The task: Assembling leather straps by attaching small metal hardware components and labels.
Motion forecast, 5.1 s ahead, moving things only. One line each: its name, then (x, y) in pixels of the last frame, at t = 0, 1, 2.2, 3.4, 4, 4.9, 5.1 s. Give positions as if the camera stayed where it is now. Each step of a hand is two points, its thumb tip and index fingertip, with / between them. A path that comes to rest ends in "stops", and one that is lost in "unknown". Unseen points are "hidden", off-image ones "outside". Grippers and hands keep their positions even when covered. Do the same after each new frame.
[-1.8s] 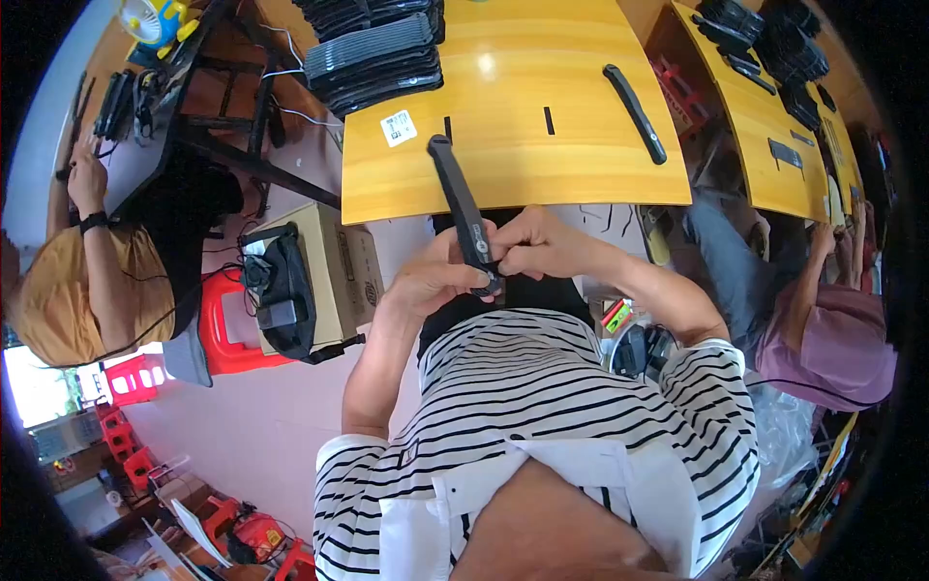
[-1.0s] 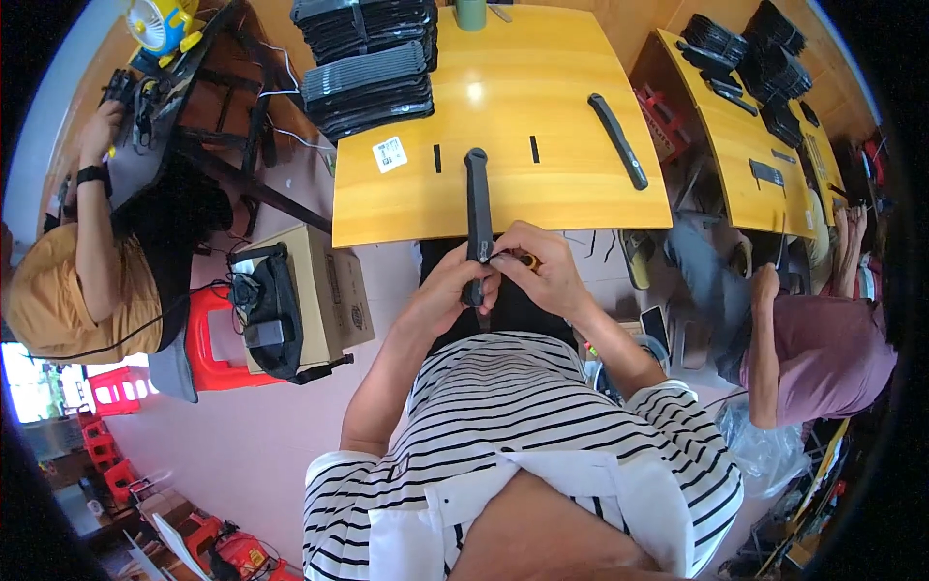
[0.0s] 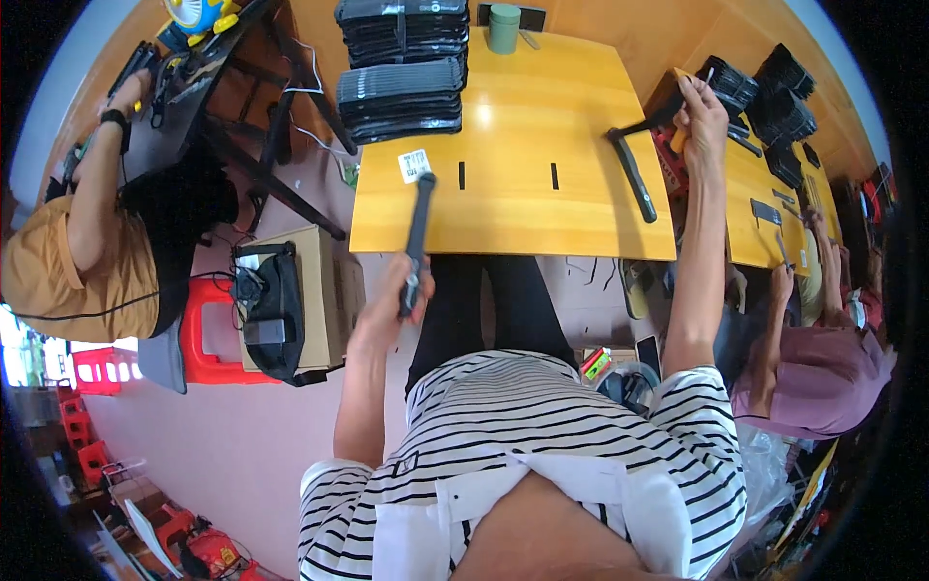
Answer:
bundle of black straps: (417, 244) (434, 181) (434, 181) (434, 181) (414, 223) (416, 204) (435, 198)
orange-handled awl: (682, 129) (616, 222) (567, 159) (566, 157) hidden hidden (463, 259)
black strap with white logo: (649, 122) (567, 220) (509, 161) stops
left hand: (404, 255)/(425, 262) (559, 249)/(559, 249) (456, 158)/(446, 170) (446, 155)/(438, 154) (411, 227)/(401, 224) (388, 223)/(395, 212) (395, 224)/(395, 210)
right hand: (683, 77)/(684, 81) (589, 234)/(576, 222) (553, 162)/(558, 169) (562, 161)/(563, 161) (512, 258)/(514, 255) (479, 260)/(459, 238) (477, 263)/(453, 224)

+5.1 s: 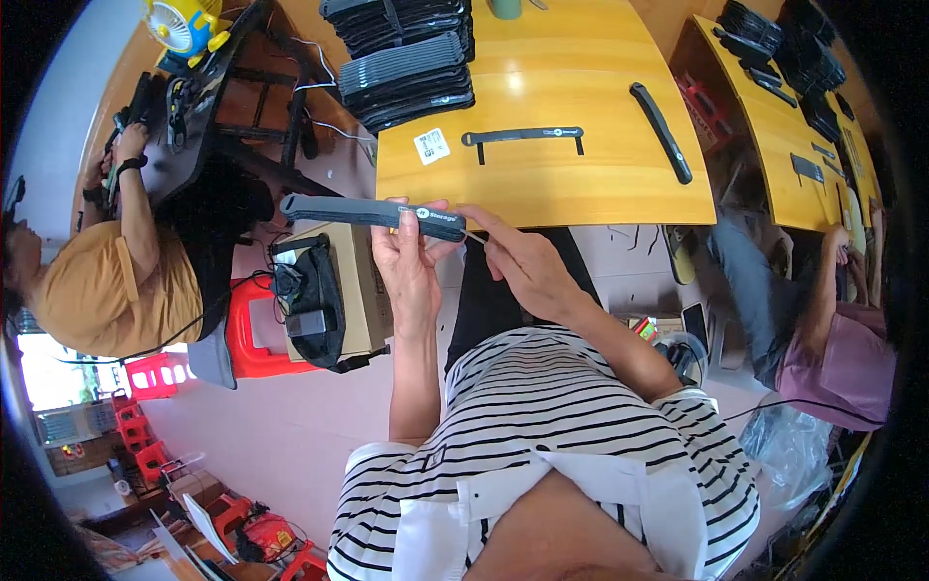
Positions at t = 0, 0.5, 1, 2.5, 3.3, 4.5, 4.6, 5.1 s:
bundle of black straps: (374, 212) (368, 227) (368, 229) (373, 250) (374, 240) (418, 213) (422, 214) (441, 225)
orange-handled awl: (479, 241) (476, 242) hidden (487, 238) (487, 239) (505, 242) (506, 242) (504, 250)
left hand: (405, 213)/(405, 199) (430, 221)/(421, 203) (416, 222)/(416, 210) (459, 228)/(430, 213) (455, 226)/(430, 213) (460, 223)/(459, 213) (459, 225)/(461, 216) (473, 244)/(478, 225)
right hand: (494, 244)/(465, 206) (488, 246)/(463, 208) (503, 243)/(477, 209) (499, 247)/(482, 216) (506, 244)/(487, 210) (508, 240)/(491, 219) (509, 238)/(492, 219) (512, 243)/(491, 228)

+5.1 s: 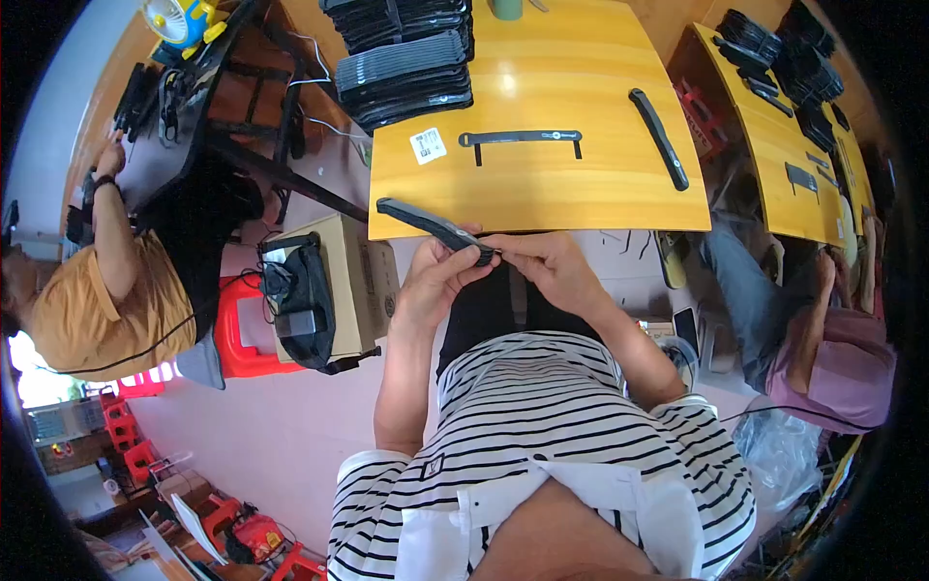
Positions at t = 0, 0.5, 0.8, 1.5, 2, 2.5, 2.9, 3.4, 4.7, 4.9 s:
bundle of black straps: (437, 227) (446, 218) (440, 219) (463, 214) (510, 242) (512, 224) (521, 272) (398, 204) (414, 161) (414, 161)
orange-handled awl: (502, 253) (505, 252) (499, 252) (525, 259) (532, 261) (538, 263) (703, 66) (726, 98) (610, 153) (599, 140)
black strap with white logo: hidden hidden hidden hidden hidden hidden (633, 99) (655, 142) (526, 167) (522, 151)
left hand: (471, 246)/(475, 227) (479, 249)/(484, 227) (476, 248)/(478, 227) (490, 257)/(497, 241) (514, 297)/(530, 280) (515, 261)/(528, 269) (488, 333)/(490, 342) (418, 225)/(416, 222) (472, 174)/(474, 177) (466, 148)/(466, 151)
right hand: (511, 246)/(490, 230) (508, 258)/(487, 242) (504, 252)/(487, 234) (511, 264)/(506, 250) (534, 277)/(535, 286) (520, 254)/(523, 253) (675, 58)/(679, 69) (700, 97)/(698, 107) (588, 160)/(591, 162) (581, 146)/(584, 151)

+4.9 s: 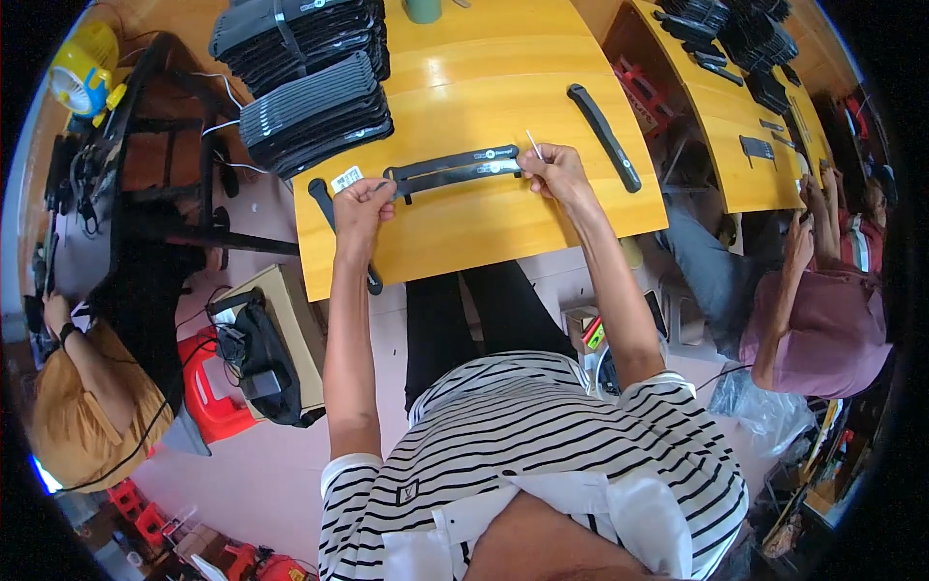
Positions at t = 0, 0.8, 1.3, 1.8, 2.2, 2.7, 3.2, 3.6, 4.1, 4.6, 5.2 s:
bundle of black straps: (328, 212) (328, 212) (328, 212) (328, 212) (328, 212) (328, 212) (328, 212) (351, 242) (368, 283) (332, 322) (304, 337)
orange-handled awl: (539, 151) (535, 150) (531, 150) (532, 148) (530, 151) (527, 150) (522, 146) (553, 174) (441, 295) (477, 313) (419, 307)
left hand: (393, 183)/(394, 185) (393, 178)/(390, 180) (391, 177)/(389, 179) (393, 174)/(390, 180) (392, 174)/(389, 180) (392, 174)/(386, 181) (389, 174)/(377, 177) (347, 215)/(331, 223) (392, 264)/(387, 263) (370, 282)/(376, 270) (351, 295)/(343, 277)
right hand: (519, 161)/(523, 165) (520, 153)/(520, 161) (519, 153)/(524, 163) (521, 151)/(526, 161) (521, 151)/(527, 157) (520, 151)/(527, 156) (520, 150)/(527, 149) (539, 173)/(542, 181) (435, 304)/(435, 288) (452, 278)/(432, 284) (433, 307)/(409, 282)

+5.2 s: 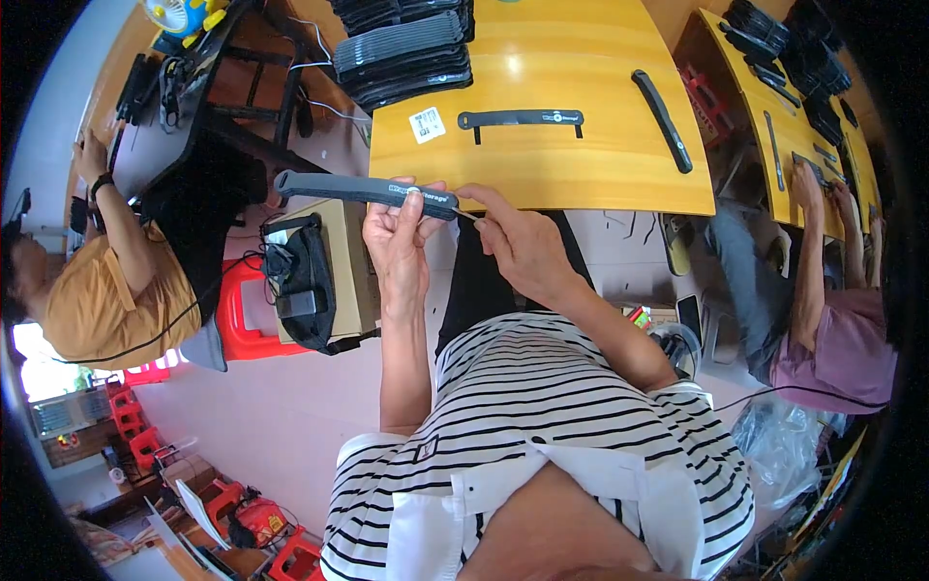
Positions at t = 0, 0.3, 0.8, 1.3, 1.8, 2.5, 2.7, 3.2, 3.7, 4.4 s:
bundle of black straps: (367, 190) (368, 190) (362, 196) (360, 212) (392, 186) (429, 198) (435, 206) (445, 192) (469, 202) (524, 220)
orange-handled awl: (473, 218) (473, 220) (477, 221) (483, 217) (492, 219) (488, 230) (488, 234) (493, 237) (519, 243) (555, 254)
left hand: (413, 193)/(409, 179) (414, 195)/(409, 180) (430, 199)/(416, 182) (439, 203)/(425, 188) (434, 198)/(434, 186) (452, 207)/(467, 213) (466, 227)/(470, 240) (474, 232)/(485, 237) (477, 240)/(489, 249) (524, 261)/(526, 278)
right hand: (486, 221)/(468, 192) (486, 222)/(466, 193) (482, 224)/(464, 195) (487, 220)/(468, 189) (496, 224)/(472, 210) (494, 231)/(467, 216) (494, 237)/(469, 219) (504, 239)/(478, 224) (510, 241)/(488, 220) (536, 269)/(549, 263)

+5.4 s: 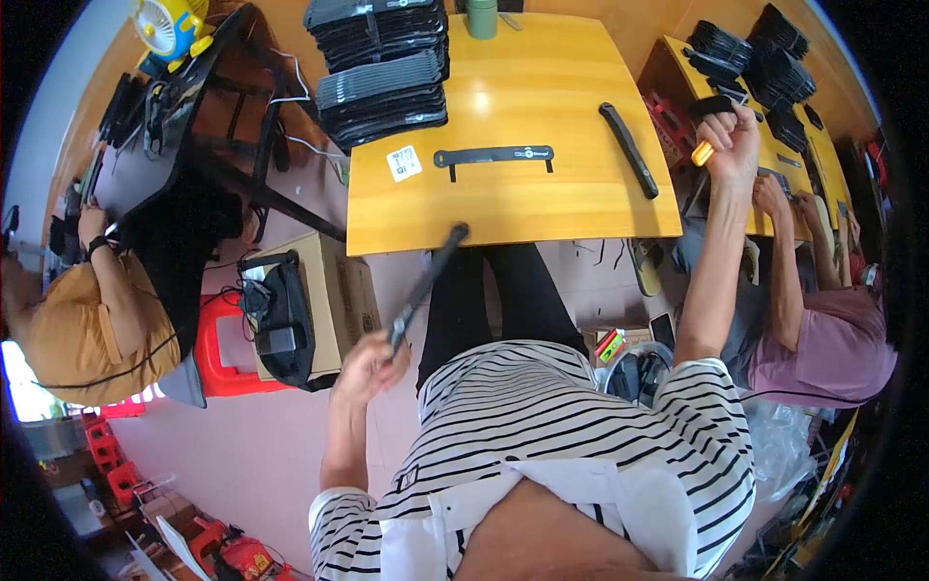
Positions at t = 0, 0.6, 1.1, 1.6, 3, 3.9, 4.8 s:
bundle of black straps: (425, 288) (390, 210) stops
orange-handled awl: (708, 145) (671, 179) (627, 216) (587, 236) (569, 161) stops
black strap with white logo: (708, 106) (602, 162) (549, 196) (528, 241) (494, 168) stops
left hand: (390, 340)/(394, 360) (389, 235)/(419, 251) (373, 246)/(385, 245) (531, 241)/(535, 247) (441, 167)/(437, 171) stops
right hand: (737, 106)/(736, 122) (639, 174)/(643, 172) (607, 209)/(603, 201) (558, 246)/(552, 230) (551, 166)/(556, 171) (556, 163)/(558, 168) (559, 161)/(561, 166)

